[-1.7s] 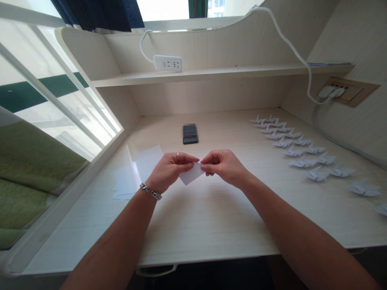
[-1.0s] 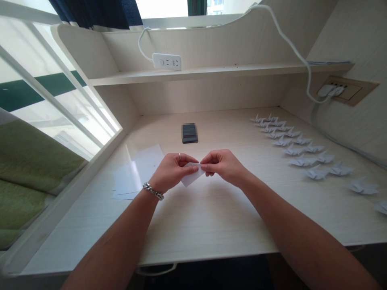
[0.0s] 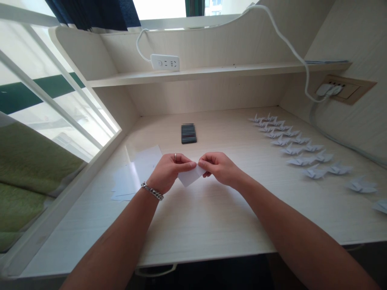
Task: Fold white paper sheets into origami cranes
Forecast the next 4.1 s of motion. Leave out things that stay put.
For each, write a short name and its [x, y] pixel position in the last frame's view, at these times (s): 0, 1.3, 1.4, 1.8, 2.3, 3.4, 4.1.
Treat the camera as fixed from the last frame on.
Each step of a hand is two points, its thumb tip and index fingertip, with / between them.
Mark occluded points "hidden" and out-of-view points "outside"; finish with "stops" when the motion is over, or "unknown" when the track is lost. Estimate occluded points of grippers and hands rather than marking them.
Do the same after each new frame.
left hand: [198, 164]/[192, 167] [199, 171]/[196, 167] [200, 173]/[197, 169] [197, 170]/[194, 170] [200, 167]/[197, 169] [200, 164]/[197, 165] [197, 159]/[196, 162]
right hand: [198, 163]/[200, 169] [198, 162]/[200, 167] [197, 164]/[199, 168] [205, 150]/[206, 155] [198, 164]/[202, 170] [198, 163]/[201, 166] [200, 158]/[201, 164]

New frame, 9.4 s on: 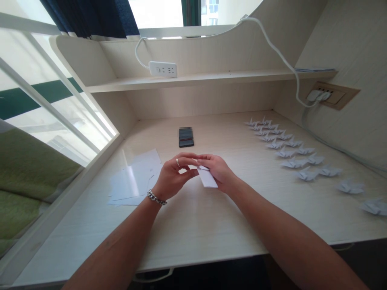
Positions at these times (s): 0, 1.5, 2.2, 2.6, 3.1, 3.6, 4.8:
partly folded white paper: [207, 176] [193, 166] [194, 169] [190, 174] [195, 178] stops
left hand: [199, 169]/[198, 164] [190, 163]/[188, 160] [193, 166]/[193, 163] [190, 168]/[191, 164] [196, 172]/[198, 172] [197, 170]/[196, 168] [200, 170]/[196, 163]
right hand: [196, 161]/[197, 160] [202, 165]/[201, 160] [200, 167]/[201, 167] [198, 167]/[192, 161] [202, 171]/[198, 169] [197, 174]/[198, 168] [198, 171]/[200, 169]

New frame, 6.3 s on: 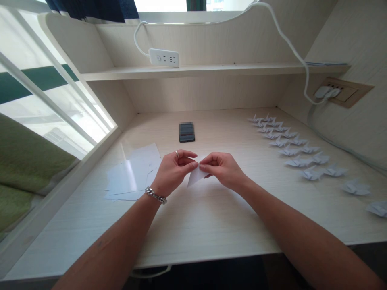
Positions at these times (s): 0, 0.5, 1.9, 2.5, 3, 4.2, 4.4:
partly folded white paper: [197, 173] [194, 168] [193, 167] [191, 161] [191, 161] [190, 164] [191, 164]
right hand: [198, 167]/[200, 167] [198, 165]/[200, 164] [197, 168]/[198, 170] [201, 164]/[202, 156] [201, 164]/[203, 160] [203, 161]/[203, 159] [206, 157]/[205, 156]

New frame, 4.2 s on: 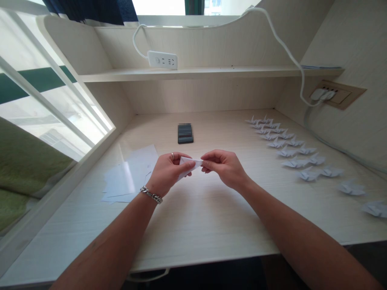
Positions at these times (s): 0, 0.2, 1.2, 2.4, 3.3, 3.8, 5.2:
right hand: [201, 163]/[201, 160] [204, 159]/[204, 157] [206, 153]/[205, 156] [201, 157]/[205, 171] [207, 152]/[206, 164] [200, 164]/[201, 171] [199, 163]/[202, 169]

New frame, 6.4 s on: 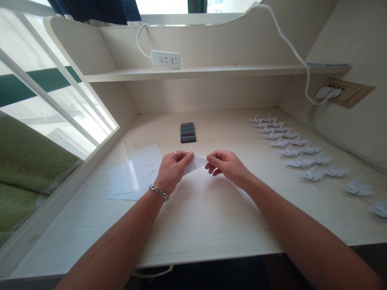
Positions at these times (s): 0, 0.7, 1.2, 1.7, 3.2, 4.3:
partly folded white paper: [194, 164] [195, 162] [194, 163] [198, 167] [195, 165] [210, 168]
left hand: [196, 153]/[193, 159] [195, 152]/[192, 160] [196, 154]/[193, 162] [200, 157]/[198, 161] [197, 154]/[194, 159] [201, 168]/[202, 172]

